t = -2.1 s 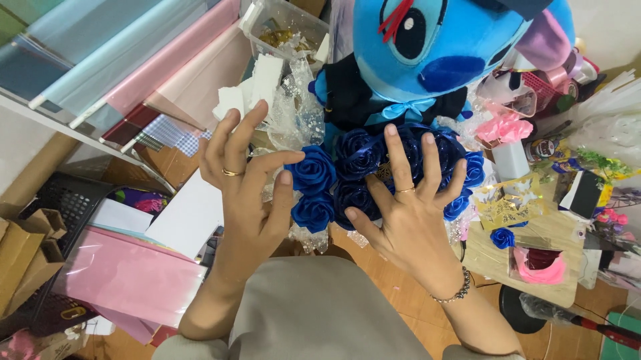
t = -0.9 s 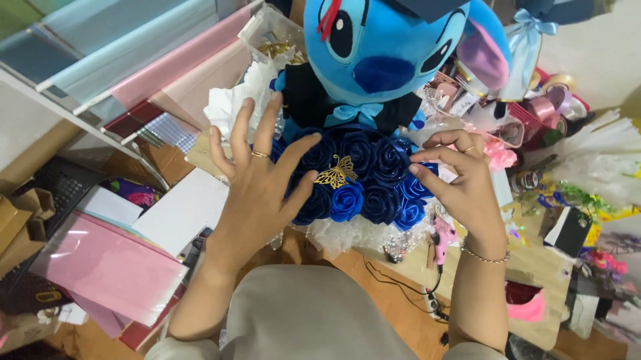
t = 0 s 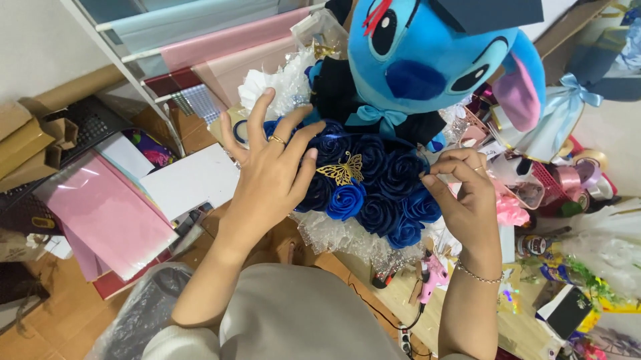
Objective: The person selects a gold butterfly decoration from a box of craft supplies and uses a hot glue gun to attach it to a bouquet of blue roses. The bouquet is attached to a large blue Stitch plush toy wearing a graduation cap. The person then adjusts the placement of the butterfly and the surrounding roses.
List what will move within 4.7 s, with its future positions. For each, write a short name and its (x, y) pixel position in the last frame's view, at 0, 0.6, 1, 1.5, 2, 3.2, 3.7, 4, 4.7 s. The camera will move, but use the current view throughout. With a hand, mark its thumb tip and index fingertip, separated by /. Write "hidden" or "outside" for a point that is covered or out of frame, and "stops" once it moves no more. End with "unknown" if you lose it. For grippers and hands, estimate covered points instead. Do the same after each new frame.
left hand: (308, 144)/(322, 128) (333, 189)/(346, 175) (310, 173)/(315, 160) (243, 175)/(234, 203) (276, 147)/(273, 145) (212, 87)/(222, 76) (311, 164)/(329, 156) (319, 167)/(329, 161) (328, 168)/(323, 162)
right hand: (424, 175)/(428, 175) (431, 170)/(429, 158) (436, 170)/(429, 163) (424, 144)/(429, 149) (478, 154)/(471, 146) (423, 200)/(425, 195) (349, 168)/(348, 168) (349, 174)/(347, 175) (348, 169)/(343, 174)

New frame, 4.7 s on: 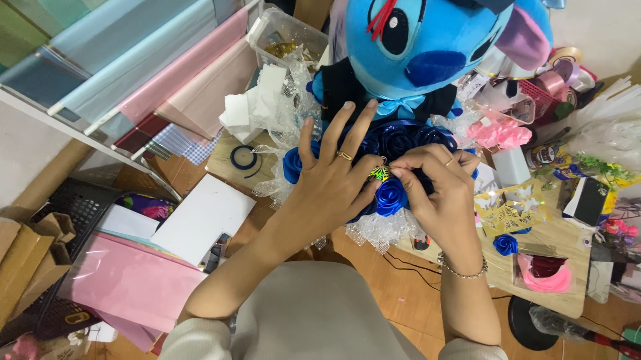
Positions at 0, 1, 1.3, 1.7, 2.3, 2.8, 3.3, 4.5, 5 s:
gold butterfly decoration: (380, 173) (572, 249) (569, 250) (596, 249) (525, 219) hidden hidden hidden hidden
left hand: (379, 171)/(371, 167) (370, 185)/(369, 180) (384, 189)/(372, 179) (396, 195)/(378, 177) (359, 183)/(347, 196) (374, 189)/(370, 183) (373, 177)/(370, 179) (271, 154)/(292, 152) (282, 146)/(301, 147)
right hand: (397, 165)/(392, 171) (606, 253)/(603, 247) (598, 251)/(601, 250) (635, 251)/(630, 248) (542, 212)/(546, 211) (536, 145)/(538, 135) (394, 164)/(397, 163) (405, 179)/(382, 172) (390, 186)/(373, 178)

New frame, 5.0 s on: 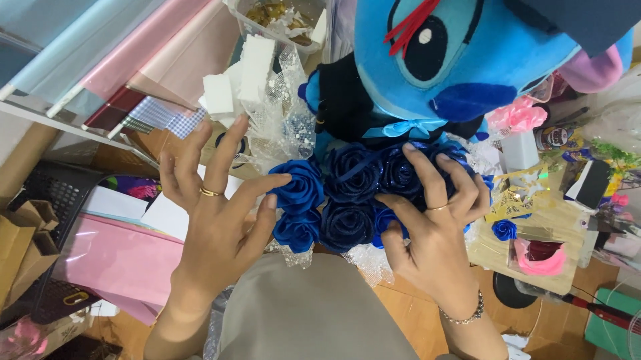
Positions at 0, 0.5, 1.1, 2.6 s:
left hand: (268, 190)/(292, 186) (275, 188)/(298, 186) (284, 191)/(305, 188) (313, 201)/(317, 204)
right hand: (396, 223)/(377, 209) (395, 227)/(374, 207) (392, 224)/(374, 210) (456, 219)/(434, 202)

